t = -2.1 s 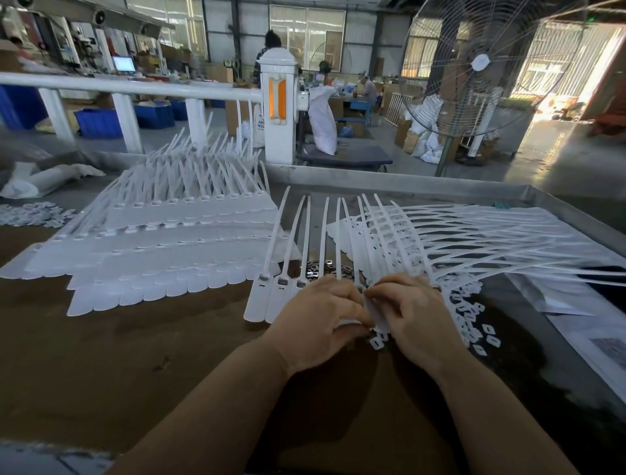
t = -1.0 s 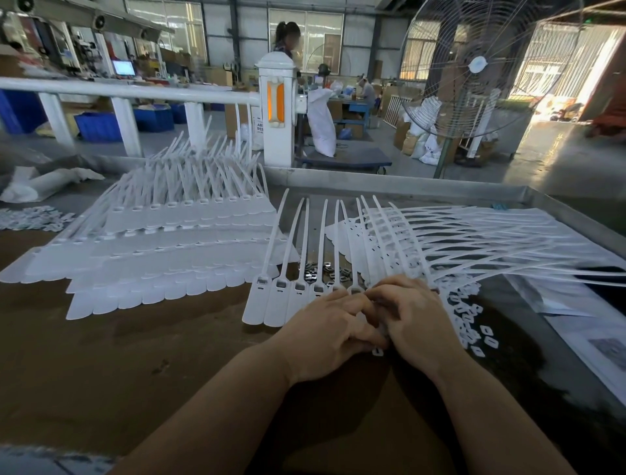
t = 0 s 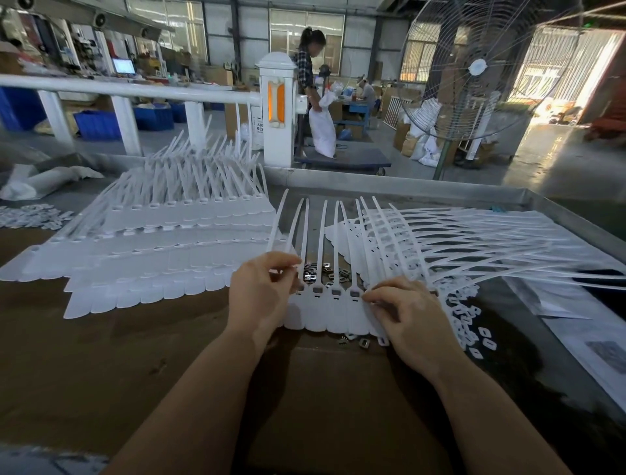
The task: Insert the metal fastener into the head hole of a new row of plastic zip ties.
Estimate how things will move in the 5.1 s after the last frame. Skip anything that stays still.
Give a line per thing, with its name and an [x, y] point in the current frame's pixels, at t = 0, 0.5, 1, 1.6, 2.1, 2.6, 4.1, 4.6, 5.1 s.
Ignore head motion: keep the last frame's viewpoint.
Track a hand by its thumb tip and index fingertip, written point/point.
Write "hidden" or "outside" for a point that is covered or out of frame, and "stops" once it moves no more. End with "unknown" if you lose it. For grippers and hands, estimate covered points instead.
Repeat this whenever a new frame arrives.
small white square cap: [292, 266] [267, 272] [261, 283] [261, 285] hidden hidden [265, 280] stops
left hand: [292, 265]/[302, 258] [267, 268]/[254, 244] [259, 272]/[249, 253] [258, 274]/[251, 256] [262, 274]/[255, 255] [261, 276]/[259, 260] [363, 338]/[358, 328] [359, 325]/[362, 323] [356, 329]/[357, 326]

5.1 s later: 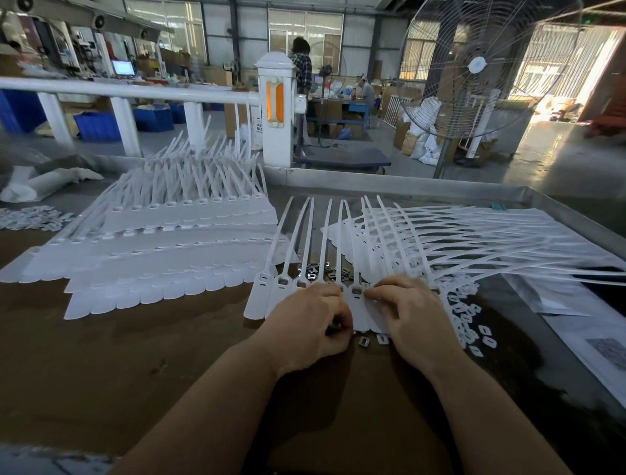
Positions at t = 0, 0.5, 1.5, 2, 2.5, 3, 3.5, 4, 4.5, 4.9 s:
small flat metal fastener: [350, 331] [303, 269] [298, 284] [287, 298] stops
left hand: [355, 328]/[357, 324] [303, 265]/[305, 259] [295, 279]/[300, 273] [290, 276]/[293, 275] [277, 269]/[277, 267] [279, 269]/[281, 269] [278, 265]/[281, 264] [274, 270]/[285, 270] [286, 278]/[285, 274] [278, 272]/[274, 269]

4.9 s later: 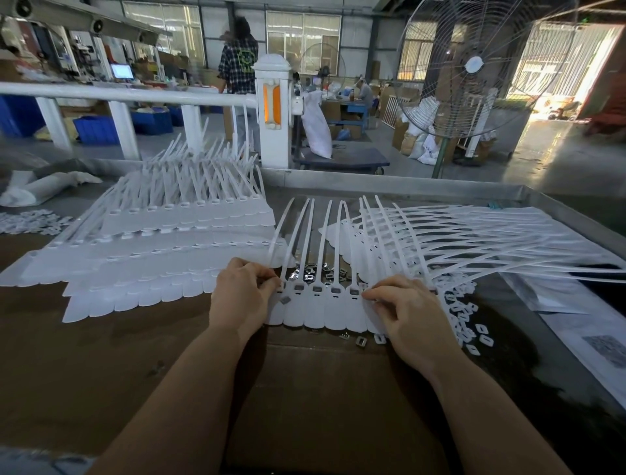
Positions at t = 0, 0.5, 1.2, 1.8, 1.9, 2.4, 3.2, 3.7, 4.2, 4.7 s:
left hand: [275, 273]/[272, 271] [275, 269]/[271, 272] [283, 277]/[276, 272] [371, 327]/[385, 323] [377, 328]/[395, 326] [383, 335]/[393, 338] [381, 337]/[382, 334] [297, 274]/[299, 270] [300, 275]/[303, 273] [301, 281]/[301, 286]

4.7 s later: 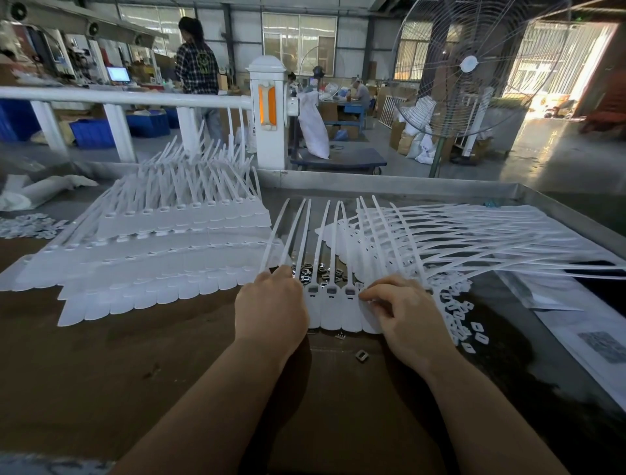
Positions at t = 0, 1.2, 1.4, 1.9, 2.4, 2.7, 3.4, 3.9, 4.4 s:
row of white plastic zip ties: [332, 291] [333, 290] [331, 290] [332, 290] [331, 291] [332, 290] [337, 294] [355, 295] [357, 294]
left hand: [298, 281]/[298, 287] [294, 281]/[300, 277] [295, 281]/[299, 275] [288, 277]/[298, 276] [298, 282]/[299, 283] [271, 272]/[278, 266] [275, 278]/[276, 267] [273, 280]/[278, 270] [276, 280]/[282, 272]
right hand: [371, 296]/[357, 290] [371, 294]/[357, 288] [371, 296]/[356, 290] [370, 294]/[356, 289] [370, 296]/[356, 290] [374, 295]/[362, 290] [384, 295]/[370, 292] [488, 309]/[469, 300] [483, 314]/[479, 310]

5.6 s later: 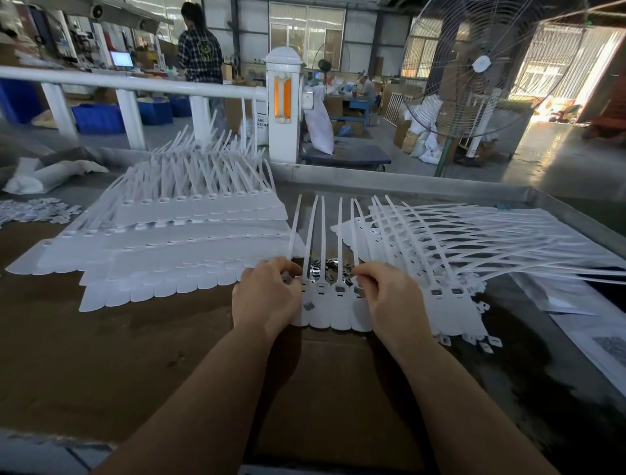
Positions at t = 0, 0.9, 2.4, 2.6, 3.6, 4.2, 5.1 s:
small white square cap: [355, 277] [341, 288] stops
right hand: [361, 271]/[353, 263] [350, 283]/[341, 287] [367, 284]/[357, 271] [434, 271]/[424, 258] [491, 299]/[487, 299] [484, 302]/[494, 302] [393, 266]/[390, 265]

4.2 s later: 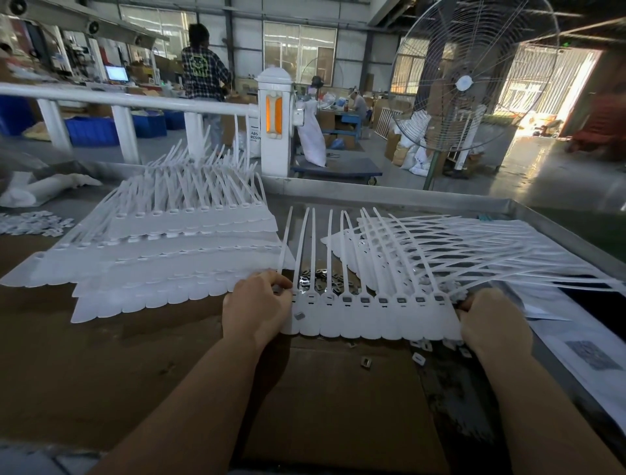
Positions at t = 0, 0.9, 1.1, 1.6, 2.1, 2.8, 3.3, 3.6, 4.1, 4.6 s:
small white square cap: hidden [378, 280] [355, 289] [357, 289] [355, 289] [359, 288] [357, 291] [351, 296] [345, 302] [343, 300]
right hand: [466, 310]/[475, 310] [378, 277]/[375, 276] [359, 283]/[357, 286] [361, 285]/[355, 279] [357, 285]/[355, 281] [365, 285]/[361, 283] [364, 288]/[360, 287] [358, 291]/[354, 289] [336, 304]/[330, 297] [343, 300]/[339, 298]

